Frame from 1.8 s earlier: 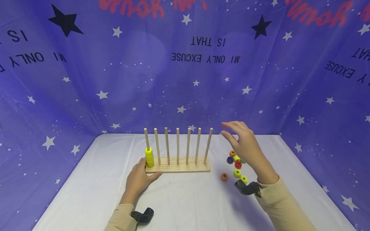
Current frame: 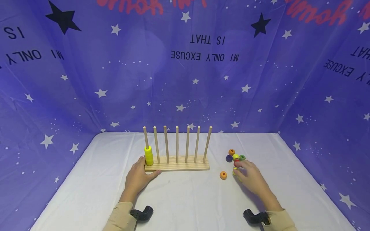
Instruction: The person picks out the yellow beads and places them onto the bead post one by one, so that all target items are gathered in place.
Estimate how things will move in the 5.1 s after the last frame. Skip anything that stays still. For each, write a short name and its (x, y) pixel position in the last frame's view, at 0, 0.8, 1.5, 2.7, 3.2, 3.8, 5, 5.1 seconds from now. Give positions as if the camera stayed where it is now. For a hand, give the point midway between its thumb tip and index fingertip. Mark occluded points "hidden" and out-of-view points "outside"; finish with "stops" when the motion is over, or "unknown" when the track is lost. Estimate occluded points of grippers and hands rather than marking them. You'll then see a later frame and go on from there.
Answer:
yellow bead: (235, 172) (236, 170) (237, 170) (235, 145) (231, 129) (218, 117) (164, 118) (158, 119)
right hand: (234, 168) (234, 170) (234, 170) (233, 145) (228, 130) (215, 119) (159, 123) (154, 124)

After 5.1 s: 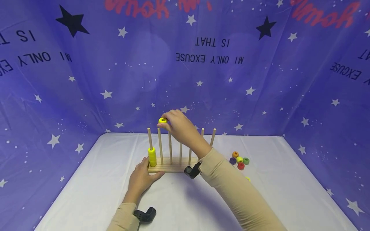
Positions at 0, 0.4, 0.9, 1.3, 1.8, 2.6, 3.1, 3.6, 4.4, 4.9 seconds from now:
yellow bead: (162, 121) (150, 125) (149, 127) (149, 127) (151, 146) stops
right hand: (158, 125) (145, 128) (144, 128) (144, 129) (147, 127) (177, 120) (211, 126) (235, 137) (243, 164) (242, 172)

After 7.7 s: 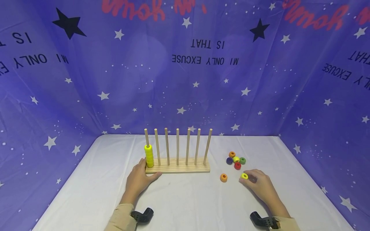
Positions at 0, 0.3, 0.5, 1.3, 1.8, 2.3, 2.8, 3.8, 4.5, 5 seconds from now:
yellow bead: (245, 176) (244, 173) (244, 170) (242, 150) (233, 133) (217, 122) (204, 118) (159, 123) (146, 125) (145, 125)
right hand: (242, 177) (241, 173) (242, 170) (240, 150) (230, 133) (213, 123) (200, 119) (155, 125) (142, 128) (140, 128)

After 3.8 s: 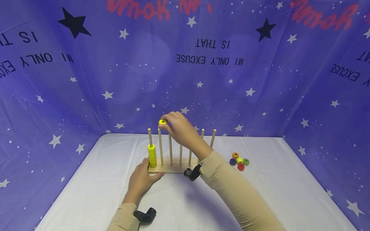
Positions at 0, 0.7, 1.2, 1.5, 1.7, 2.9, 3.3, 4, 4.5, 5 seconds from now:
yellow bead: (162, 123) (149, 125) (148, 125) (148, 127) (148, 127) (151, 143) stops
right hand: (159, 125) (145, 128) (144, 128) (144, 129) (144, 129) (155, 122) (177, 112) (224, 117) (234, 132) (239, 150)

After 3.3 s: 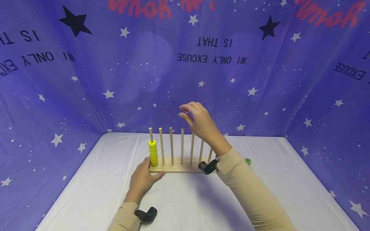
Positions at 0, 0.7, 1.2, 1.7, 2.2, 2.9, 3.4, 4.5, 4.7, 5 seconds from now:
yellow bead: (240, 160) (240, 160) (240, 160) (240, 160) (240, 159) (240, 159) (241, 158) (242, 152) (242, 149) (239, 143)
right hand: (178, 112) (226, 117) (236, 132) (241, 149) (240, 158) (239, 160) (240, 158) (242, 152) (241, 149) (238, 143)

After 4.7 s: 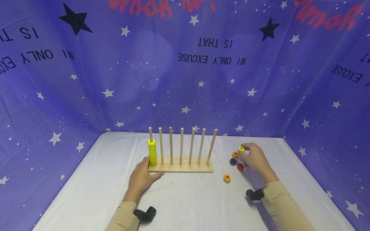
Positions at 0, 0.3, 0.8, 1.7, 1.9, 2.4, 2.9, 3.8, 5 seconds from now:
yellow bead: (241, 150) (239, 144) (231, 130) (205, 117) (199, 116) (179, 118) (161, 119) (149, 124) (148, 125)
right hand: (240, 149) (237, 144) (229, 130) (203, 118) (196, 117) (175, 120) (157, 122) (146, 126) (145, 126)

